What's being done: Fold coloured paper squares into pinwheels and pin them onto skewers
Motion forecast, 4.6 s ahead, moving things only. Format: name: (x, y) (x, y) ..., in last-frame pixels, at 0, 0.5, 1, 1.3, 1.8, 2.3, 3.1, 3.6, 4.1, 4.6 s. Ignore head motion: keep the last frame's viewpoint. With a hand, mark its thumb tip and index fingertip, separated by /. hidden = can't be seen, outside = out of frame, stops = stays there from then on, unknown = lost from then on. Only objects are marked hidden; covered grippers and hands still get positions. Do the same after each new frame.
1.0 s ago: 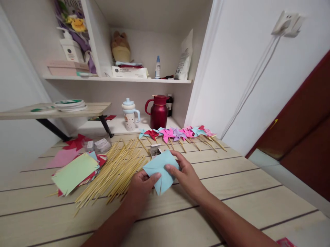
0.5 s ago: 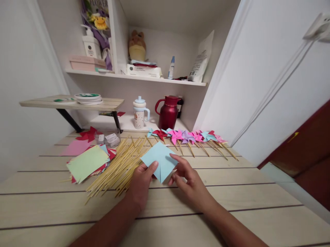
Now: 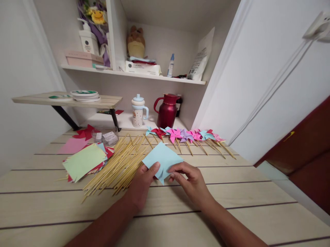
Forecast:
light blue paper square: (162, 161) (161, 161) (165, 158) (163, 156) (164, 157) (167, 155) (161, 163) stops
left hand: (160, 162)/(164, 162) (160, 162)/(163, 165) (166, 164)/(167, 170) (163, 162)/(165, 165) (165, 163)/(166, 167) (166, 167)/(168, 168) (158, 159)/(165, 158) (164, 162)/(168, 162) (169, 166)/(168, 155) (165, 167)/(164, 158)
right hand: (172, 173)/(169, 175) (172, 168)/(175, 172) (175, 165)/(177, 170) (173, 167)/(173, 172) (173, 166)/(174, 172) (171, 167)/(174, 173) (169, 173)/(170, 176) (168, 170)/(169, 175) (171, 169)/(171, 175) (172, 168)/(173, 166)

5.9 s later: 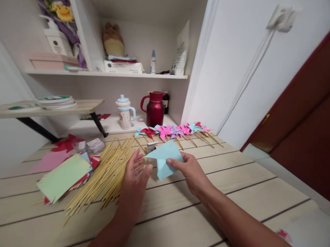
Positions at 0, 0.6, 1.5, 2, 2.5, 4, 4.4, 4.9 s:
light blue paper square: (166, 158) (163, 162) (161, 165) (158, 166) (157, 167) (148, 162) stops
left hand: (151, 163)/(140, 151) (163, 172)/(165, 173) (158, 168)/(161, 171) (155, 168)/(155, 172) (156, 170)/(154, 175) (144, 163)/(147, 169) (148, 166)/(149, 174) (151, 166)/(152, 172)
right hand: (167, 160)/(167, 160) (164, 165)/(165, 165) (161, 167)/(161, 165) (163, 161)/(162, 169) (159, 166)/(159, 167) (157, 177)/(152, 173) (156, 174)/(160, 177) (159, 170)/(163, 172)

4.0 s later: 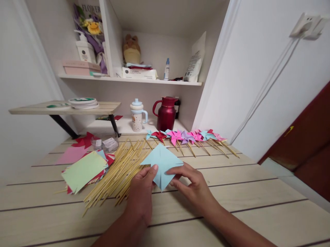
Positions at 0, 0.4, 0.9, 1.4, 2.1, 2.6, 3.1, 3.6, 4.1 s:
left hand: (159, 165)/(161, 171) (163, 168)/(163, 176) (166, 169)/(167, 174) unknown
right hand: (171, 181)/(166, 176) (170, 178)/(174, 181) (173, 173)/(177, 176) (175, 173)/(178, 175) (179, 169)/(178, 161) (172, 177)/(166, 165) (174, 174)/(177, 177) (173, 172)/(178, 178) (174, 174)/(175, 179)

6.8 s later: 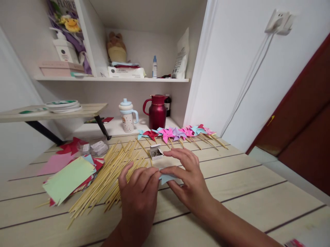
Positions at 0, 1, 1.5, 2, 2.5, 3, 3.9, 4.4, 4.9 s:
light blue paper square: (165, 178) (168, 170) (167, 169) (166, 173) (163, 173) (162, 173) (161, 176) (156, 172) (149, 166)
left hand: (156, 178)/(163, 177) (155, 165)/(161, 164) (168, 176)/(167, 172) (164, 173)/(164, 175) (161, 171)/(161, 175) (159, 170)/(161, 174) (164, 174)/(160, 181) (155, 168)/(155, 175) (144, 163)/(146, 168)
right hand: (171, 175)/(162, 174) (171, 167)/(167, 166) (168, 170)/(167, 169) (167, 171)/(164, 171) (164, 173)/(163, 173) (164, 173)/(163, 173) (162, 176)/(162, 176) (166, 164)/(163, 158) (162, 181)/(152, 173)

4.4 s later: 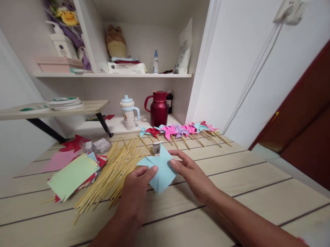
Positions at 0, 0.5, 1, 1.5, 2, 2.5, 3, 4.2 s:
light blue paper square: (160, 169) (153, 163) (153, 162) (158, 164) (156, 164) (157, 163) (158, 164) (162, 166)
left hand: (159, 165)/(158, 172) (148, 160)/(150, 165) (149, 160)/(152, 163) (154, 163)/(158, 167) (152, 162)/(157, 167) (155, 163)/(159, 167) (158, 166)/(156, 172) (158, 168)/(161, 171)
right hand: (171, 161)/(166, 155) (167, 178)/(156, 170) (171, 173)/(157, 170) (165, 178)/(163, 175) (166, 179)/(161, 175) (165, 170)/(167, 174) (165, 170)/(170, 176) (171, 171)/(171, 154)

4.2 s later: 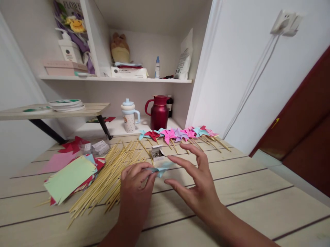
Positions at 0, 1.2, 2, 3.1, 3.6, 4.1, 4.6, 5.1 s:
light blue paper square: (160, 170) (167, 172) (166, 167) (153, 169) (150, 169) (154, 171) (156, 171) (157, 172)
left hand: (156, 172)/(159, 175) (162, 176)/(164, 169) (169, 174)/(162, 163) (150, 166)/(152, 166) (148, 166)/(149, 163) (154, 168)/(157, 170) (157, 168)/(161, 175) (159, 170)/(162, 174)
right hand: (169, 176)/(169, 158) (173, 172)/(170, 171) (172, 169)/(172, 170) (173, 163)/(173, 150) (170, 177)/(158, 173) (166, 179)/(161, 178) (164, 175)/(165, 179) (164, 175)/(168, 181)

